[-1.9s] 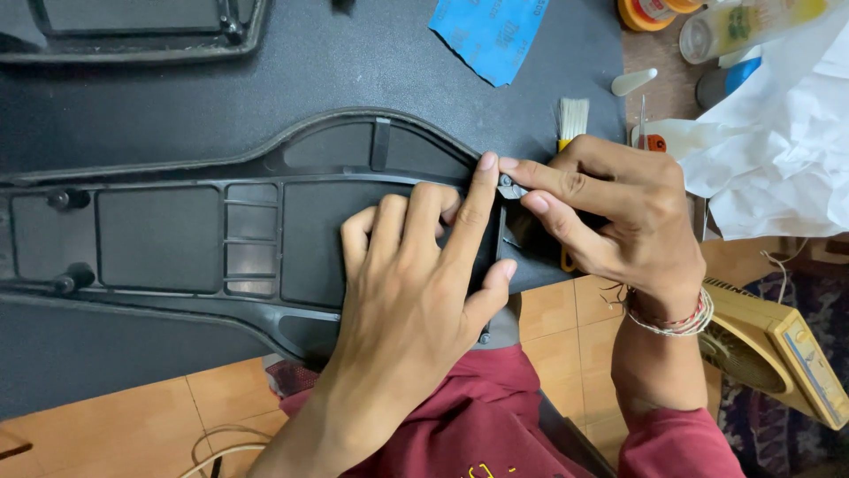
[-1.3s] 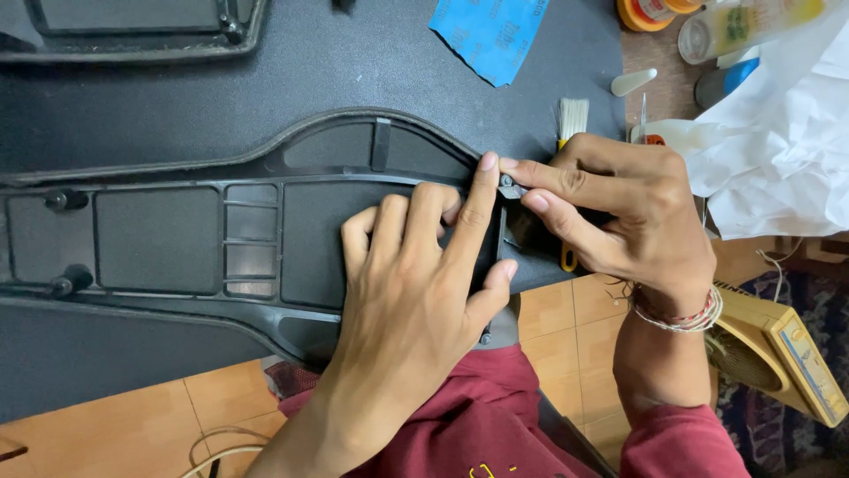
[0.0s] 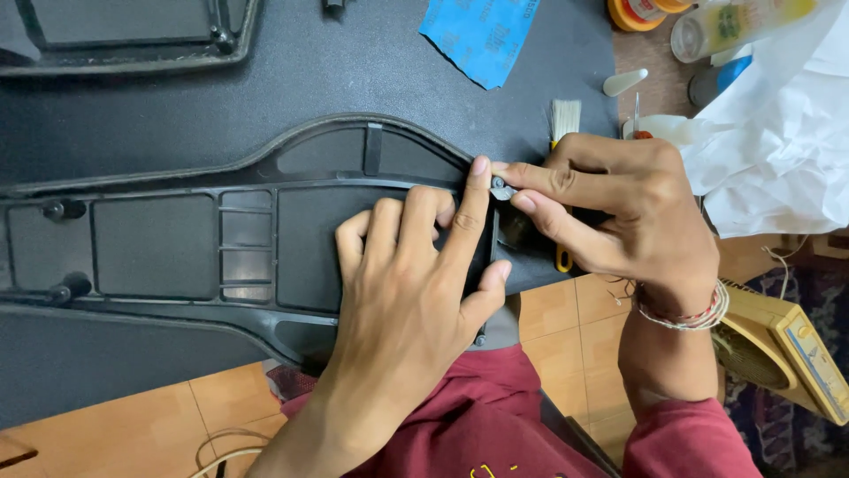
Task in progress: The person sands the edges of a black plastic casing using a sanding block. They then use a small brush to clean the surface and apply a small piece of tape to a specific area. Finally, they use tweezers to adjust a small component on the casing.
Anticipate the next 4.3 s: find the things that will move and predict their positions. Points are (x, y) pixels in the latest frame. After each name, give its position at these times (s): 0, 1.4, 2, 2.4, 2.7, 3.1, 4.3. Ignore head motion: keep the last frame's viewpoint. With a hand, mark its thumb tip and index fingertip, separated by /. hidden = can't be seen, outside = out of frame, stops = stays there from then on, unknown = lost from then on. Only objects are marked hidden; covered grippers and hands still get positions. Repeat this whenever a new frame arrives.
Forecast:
right hand: (523, 192)/(499, 172) (513, 200)/(501, 173) (519, 201)/(500, 172) (513, 203)/(505, 174) (528, 192)/(520, 171) (528, 204)/(512, 171) (518, 202)/(498, 170)

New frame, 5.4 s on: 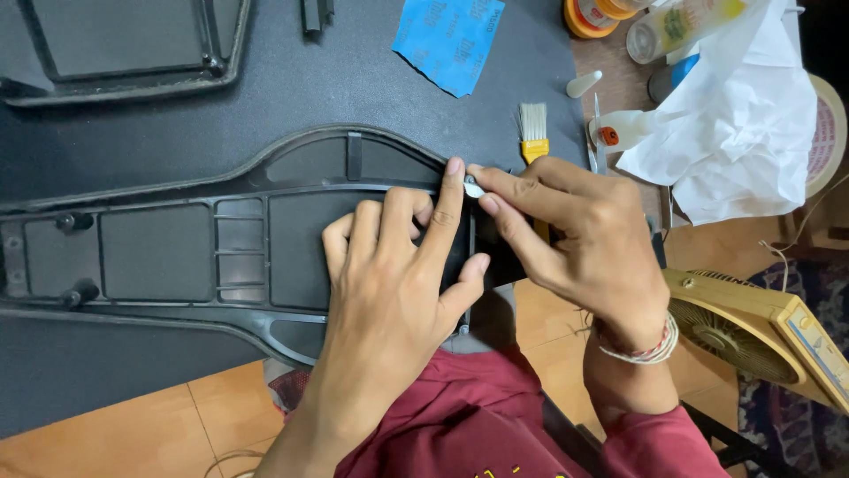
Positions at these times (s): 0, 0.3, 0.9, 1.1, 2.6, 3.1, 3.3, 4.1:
long black plastic casing: (267, 250) (266, 248) (261, 224) (261, 223) (275, 275) stops
small folded sandpaper scrap: (474, 190) (477, 201) (477, 268) (478, 273) (484, 237) (496, 261) (502, 271) (517, 242)
left hand: (481, 256)/(459, 166) (476, 269)/(463, 177) (434, 317)/(467, 245) (432, 322)/(468, 250) (476, 295)/(475, 215) (490, 279)/(491, 236) (488, 273)/(484, 279) (504, 287)/(476, 254)
right hand: (488, 197)/(472, 168) (494, 207)/(469, 178) (496, 275)/(472, 251) (499, 283)/(469, 257) (499, 244)/(485, 225) (493, 272)/(506, 247) (498, 282)/(508, 264) (526, 252)/(517, 231)

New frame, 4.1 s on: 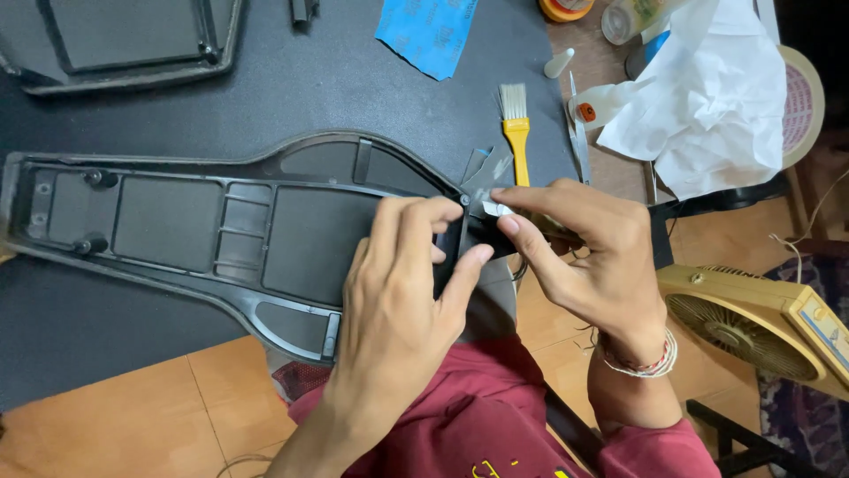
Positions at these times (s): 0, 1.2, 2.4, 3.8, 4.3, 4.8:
small folded sandpaper scrap: (496, 208) (467, 217) hidden hidden hidden hidden
gray sandpaper strip with blue backing: (486, 171) (486, 171) (486, 171) (496, 172) (476, 197) (469, 192)
yellow utility knife: (557, 236) hidden (508, 137) (510, 118) stops
left hand: (484, 252)/(456, 220) (473, 260)/(462, 205) (467, 237)/(460, 188) (448, 202)/(454, 164) (439, 204)/(434, 202) (441, 207)/(433, 195)
right hand: (504, 217)/(496, 199) (479, 229)/(470, 205) (525, 158)/(488, 155) (534, 157)/(525, 164) (535, 201)/(497, 184) (497, 193)/(512, 156)

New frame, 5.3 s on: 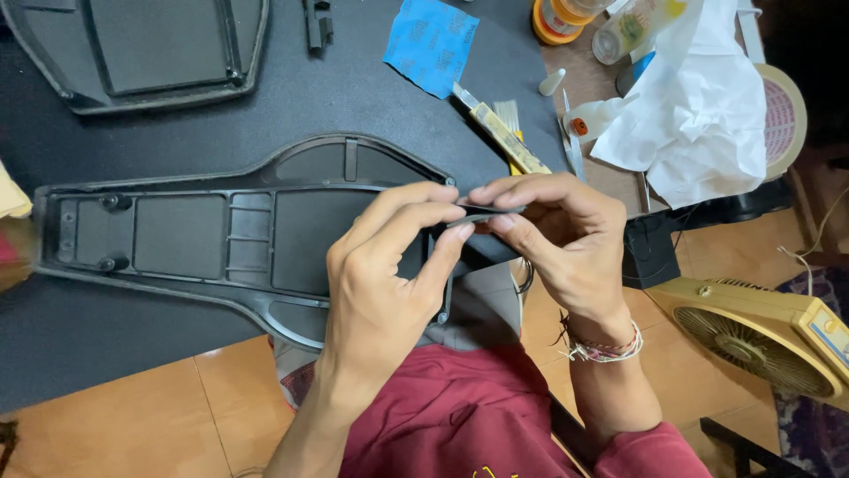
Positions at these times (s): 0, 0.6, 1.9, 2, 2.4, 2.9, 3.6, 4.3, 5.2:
gray sandpaper strip with blue backing: (486, 212) (510, 198) (460, 199) (454, 205) (445, 217) (450, 217) (449, 212) (455, 221) (449, 214)
left hand: (461, 224)/(462, 214) (464, 238)/(436, 173) (460, 236)/(437, 169) (460, 234)/(434, 170) (452, 242)/(434, 169) (448, 239)/(437, 170) stops
right hand: (491, 221)/(501, 208) (498, 202)/(504, 198) (481, 191)/(452, 167) (478, 190)/(449, 176) (449, 220)/(437, 189) (447, 228)/(440, 188) (447, 206)/(438, 183) (464, 200)/(444, 191) (454, 204)/(439, 185)

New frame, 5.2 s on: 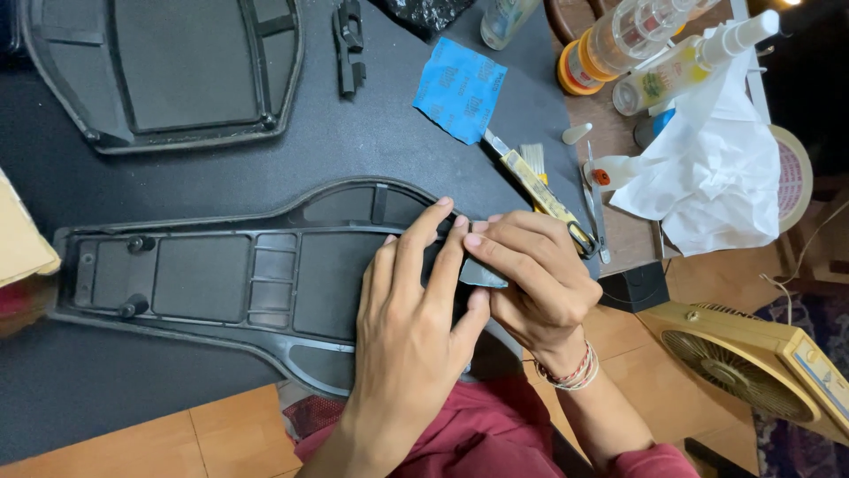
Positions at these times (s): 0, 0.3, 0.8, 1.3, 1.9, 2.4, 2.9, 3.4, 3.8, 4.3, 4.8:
gray sandpaper strip with blue backing: (480, 271) (482, 275) (481, 275) (482, 272) (484, 276) (488, 278) (482, 279) (481, 279) (479, 276) (479, 272) (482, 249)
right hand: (488, 262)/(471, 241) (485, 269)/(473, 244) (479, 280)/(474, 245) (486, 271)/(473, 239) (484, 279)/(472, 245) (492, 268)/(480, 247) (481, 293)/(471, 248) (478, 296)/(469, 246) (487, 275)/(466, 243) (499, 250)/(467, 238) (513, 259)/(473, 223)

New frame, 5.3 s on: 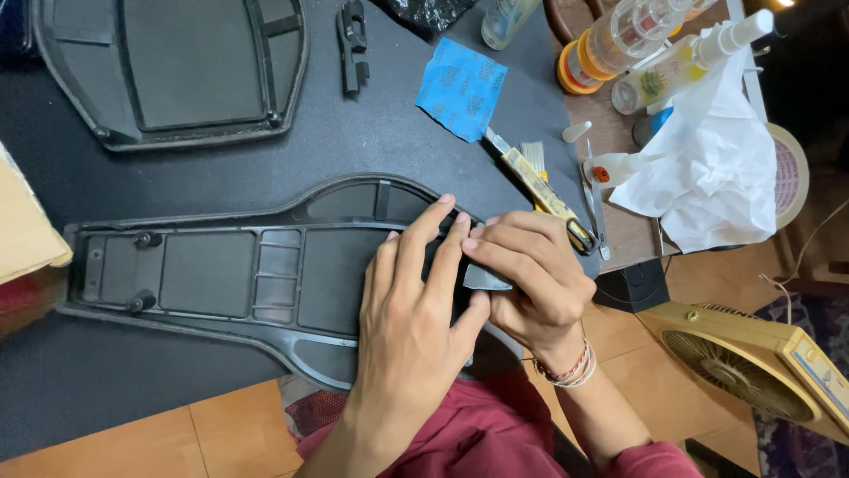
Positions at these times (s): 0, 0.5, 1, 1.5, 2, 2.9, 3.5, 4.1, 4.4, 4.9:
long black plastic casing: (301, 279) (301, 279) (302, 279) (300, 279) (301, 280) (301, 279) (301, 284) (306, 309) (307, 312) (336, 296)
gray sandpaper strip with blue backing: (484, 275) (491, 274) (489, 272) (490, 271) (492, 271) (486, 269) (496, 155) (458, 170) stops
left hand: (470, 285)/(463, 221) (472, 284)/(465, 222) (470, 287)/(464, 220) (470, 285)/(464, 220) (473, 284)/(463, 222) (475, 280)/(465, 223) (486, 284)/(466, 221) (451, 332)/(443, 326) (346, 343)/(305, 316) (312, 336)/(249, 276)
right hand: (478, 287)/(468, 245) (494, 262)/(477, 246) (511, 267)/(476, 244) (511, 261)/(476, 243) (518, 260)/(477, 246) (498, 253)/(477, 237) (510, 225)/(548, 162) (489, 253)/(494, 246) (482, 274)/(499, 293) (464, 286)/(462, 251)

